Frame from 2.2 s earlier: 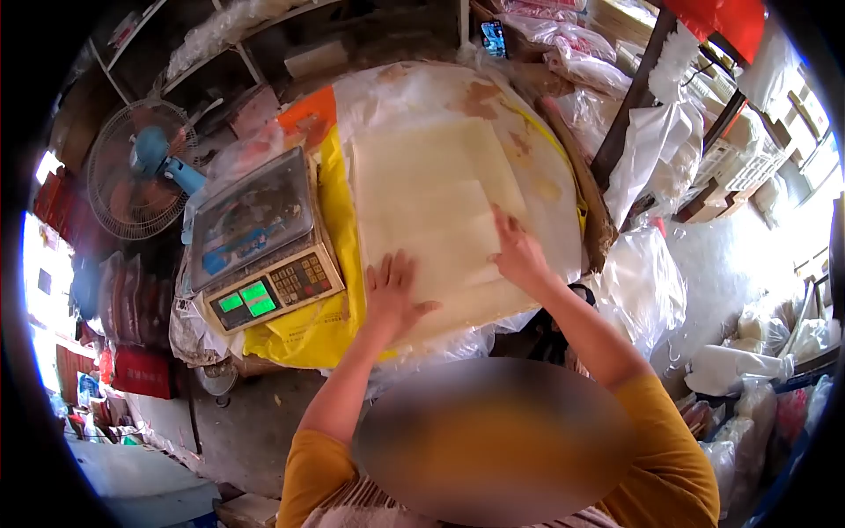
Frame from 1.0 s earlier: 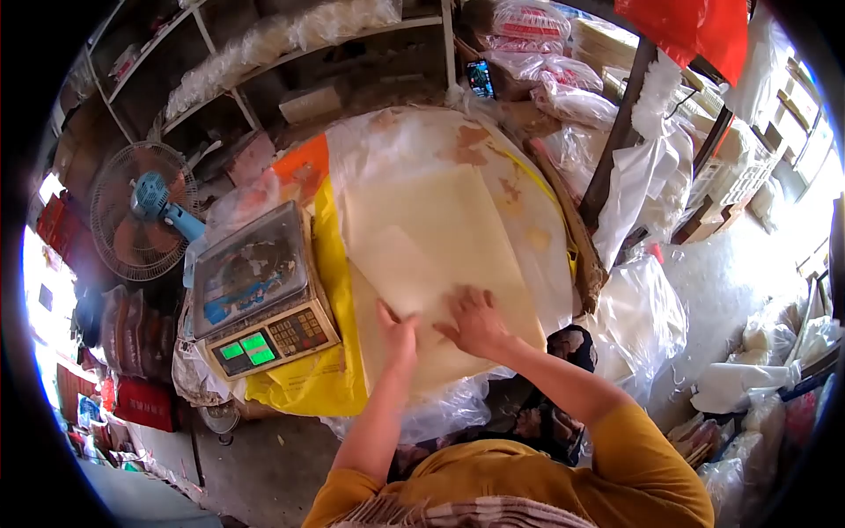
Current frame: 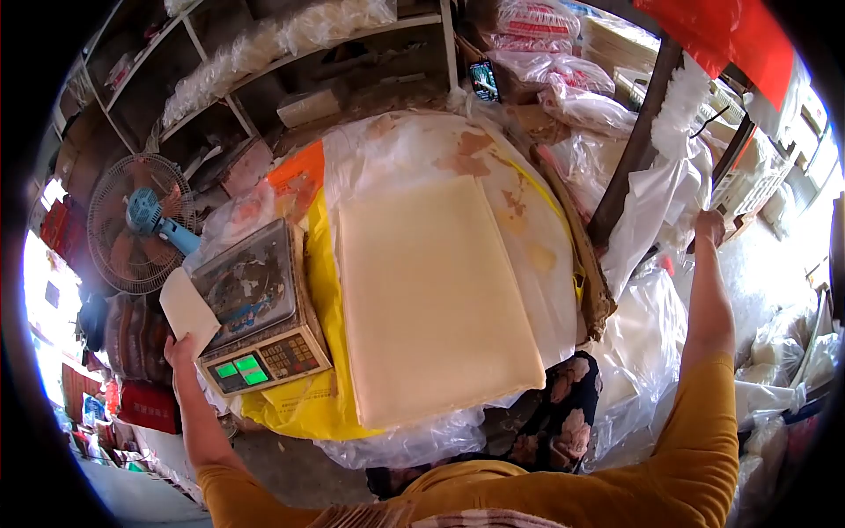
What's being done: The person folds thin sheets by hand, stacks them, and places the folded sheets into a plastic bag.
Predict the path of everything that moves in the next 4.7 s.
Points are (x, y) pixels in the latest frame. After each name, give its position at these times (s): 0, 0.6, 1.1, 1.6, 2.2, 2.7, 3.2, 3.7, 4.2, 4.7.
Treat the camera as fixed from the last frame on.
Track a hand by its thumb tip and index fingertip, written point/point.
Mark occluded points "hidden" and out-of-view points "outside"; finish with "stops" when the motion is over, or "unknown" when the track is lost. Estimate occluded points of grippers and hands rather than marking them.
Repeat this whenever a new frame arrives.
folded cream sheet: (189, 309) (303, 326) (422, 323) (391, 266) (378, 290) stops
translucent plastic wrapper: (687, 211) (727, 288) (441, 329) (394, 270) (381, 291) stops
clear plastic bag: hidden hidden hidden hidden (657, 230) (451, 395) (430, 430) (442, 436) (442, 407) (409, 408)
left hand: (187, 334)/(175, 326) (321, 331)/(303, 304) (400, 374)/(443, 350) (353, 290)/(350, 278) (399, 397)/(381, 365) (422, 407)/(423, 383) (384, 410)/(386, 392) (394, 418)/(400, 416) (374, 401)/(368, 377) (388, 433)/(384, 402)
right hand: (699, 207)/(704, 214) (790, 257)/(788, 266) (551, 364)/(548, 362) (631, 481)/(605, 482) (640, 266)/(638, 267) (488, 428)/(487, 413) (458, 411)/(460, 406) (474, 418)/(488, 416) (548, 367)/(544, 348) (454, 465)/(470, 438)

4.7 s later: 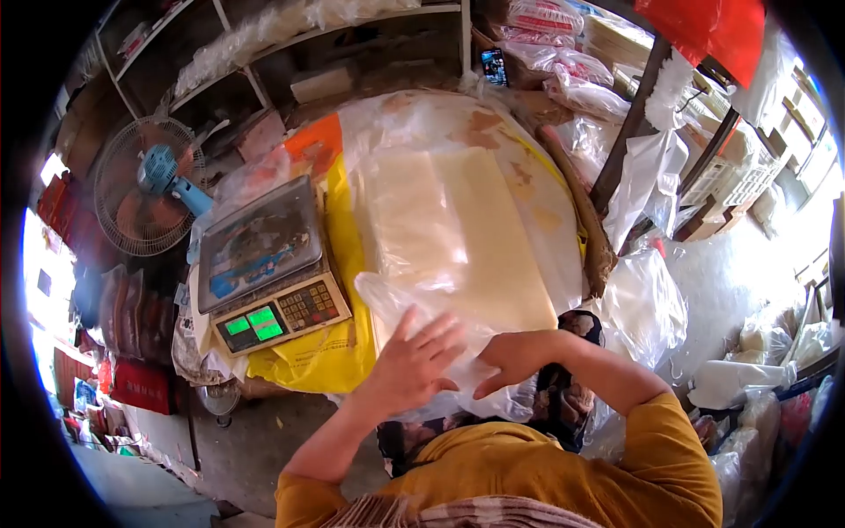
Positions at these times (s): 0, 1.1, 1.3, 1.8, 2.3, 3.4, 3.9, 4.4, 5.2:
folded cream sheet: (416, 224) (448, 232) (472, 233) (462, 242) (491, 294) (458, 233) stops
translucent plastic wrapper: (417, 227) (448, 232) (471, 234) (461, 243) hidden hidden hidden hidden hidden
clear plastic bag: (442, 337) (467, 250) (466, 215) (471, 233) (504, 310) (456, 239) (454, 246) (462, 242) (461, 240)
left hand: (426, 358)/(422, 326) (434, 327)/(445, 323) (452, 307)/(466, 290) (442, 246)/(444, 246) (442, 213)/(441, 203) (462, 330)/(469, 319) (459, 337)/(466, 333) (415, 313)/(415, 306) (475, 324)/(469, 321)
right hand: (484, 396)/(495, 374) (519, 267)/(501, 262) (541, 231)/(525, 219) (514, 275)/(505, 283) (524, 237)/(519, 229) (470, 315)/(460, 305) (479, 333)/(487, 327) (516, 311)/(515, 308) (488, 324)/(489, 314)

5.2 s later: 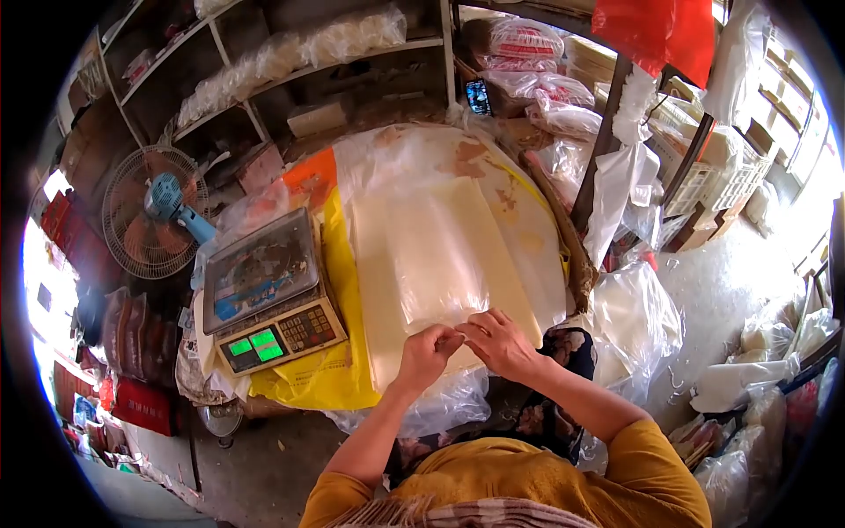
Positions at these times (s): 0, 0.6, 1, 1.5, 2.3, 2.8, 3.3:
folded cream sheet: (434, 257) (434, 257) (421, 270) (363, 126) (377, 104) hidden hidden
clear plastic bag: (437, 261) (436, 266) (424, 275) (365, 127) (377, 104) hidden hidden
left hand: (459, 340)/(454, 337) (418, 320)/(408, 308) (409, 309)/(406, 295) (408, 345)/(398, 316) (396, 356)/(393, 332) (394, 390)/(366, 357) (397, 392)/(366, 354)
right hand: (470, 339)/(469, 329) (497, 284)/(496, 276) (451, 278)/(449, 284) (406, 129)/(390, 136) (470, 307)/(464, 305) (459, 341)/(451, 338) (415, 378)/(413, 378)

